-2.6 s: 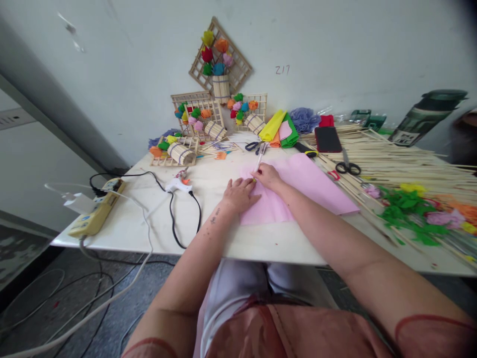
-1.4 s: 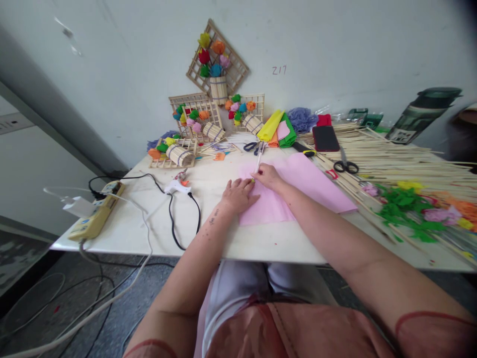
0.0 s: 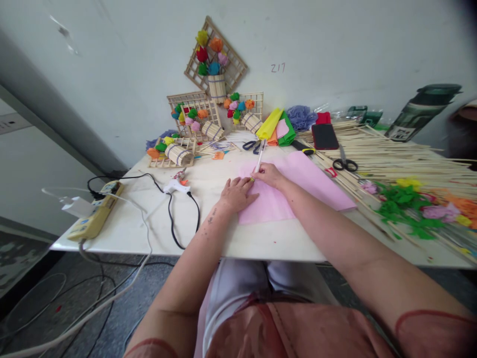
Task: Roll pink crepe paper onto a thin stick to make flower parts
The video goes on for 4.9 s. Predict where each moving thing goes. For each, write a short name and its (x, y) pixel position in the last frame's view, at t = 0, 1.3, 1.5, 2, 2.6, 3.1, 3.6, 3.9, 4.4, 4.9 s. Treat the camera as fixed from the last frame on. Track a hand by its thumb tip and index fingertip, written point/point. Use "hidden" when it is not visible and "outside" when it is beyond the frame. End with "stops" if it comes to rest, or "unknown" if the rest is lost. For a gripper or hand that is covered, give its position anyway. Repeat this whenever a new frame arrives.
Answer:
left hand: (258, 194)/(254, 182) (250, 191)/(249, 178) (251, 192)/(248, 176) (251, 191)/(248, 175) (252, 192)/(245, 173) stops

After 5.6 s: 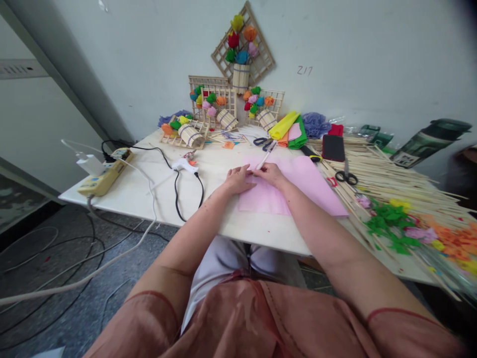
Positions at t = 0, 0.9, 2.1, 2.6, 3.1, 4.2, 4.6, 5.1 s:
white pen: (266, 157) (265, 158) (274, 167) (266, 180) (266, 179) (267, 172) (282, 160) (276, 165)
small round yellow cap: hidden hidden (255, 173) (254, 173) (253, 173) (255, 174) (267, 168) (264, 174)
right hand: (253, 171)/(253, 172) (252, 171)/(252, 171) (262, 167)/(258, 164) (258, 173)/(251, 173) (257, 174)/(250, 173) (257, 171)/(254, 166) (271, 165)/(272, 159) (267, 171)/(265, 165)

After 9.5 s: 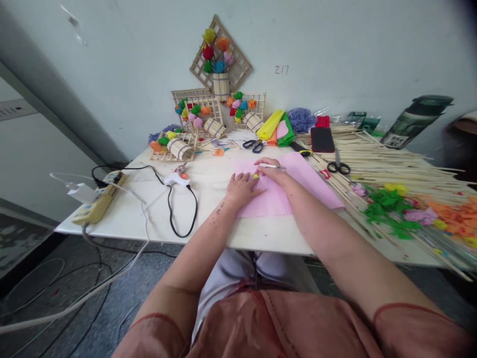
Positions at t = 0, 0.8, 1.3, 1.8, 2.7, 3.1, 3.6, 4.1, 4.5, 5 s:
white pen: (271, 166) (267, 158) (263, 157) (261, 156) (257, 157) (260, 156) (258, 157) (259, 157) (260, 156) (262, 154)
right hand: (258, 169)/(254, 165) (251, 169)/(253, 171) (250, 172)/(253, 175) (252, 172)/(252, 175) (251, 174)/(252, 175) (250, 171)/(251, 173) stops

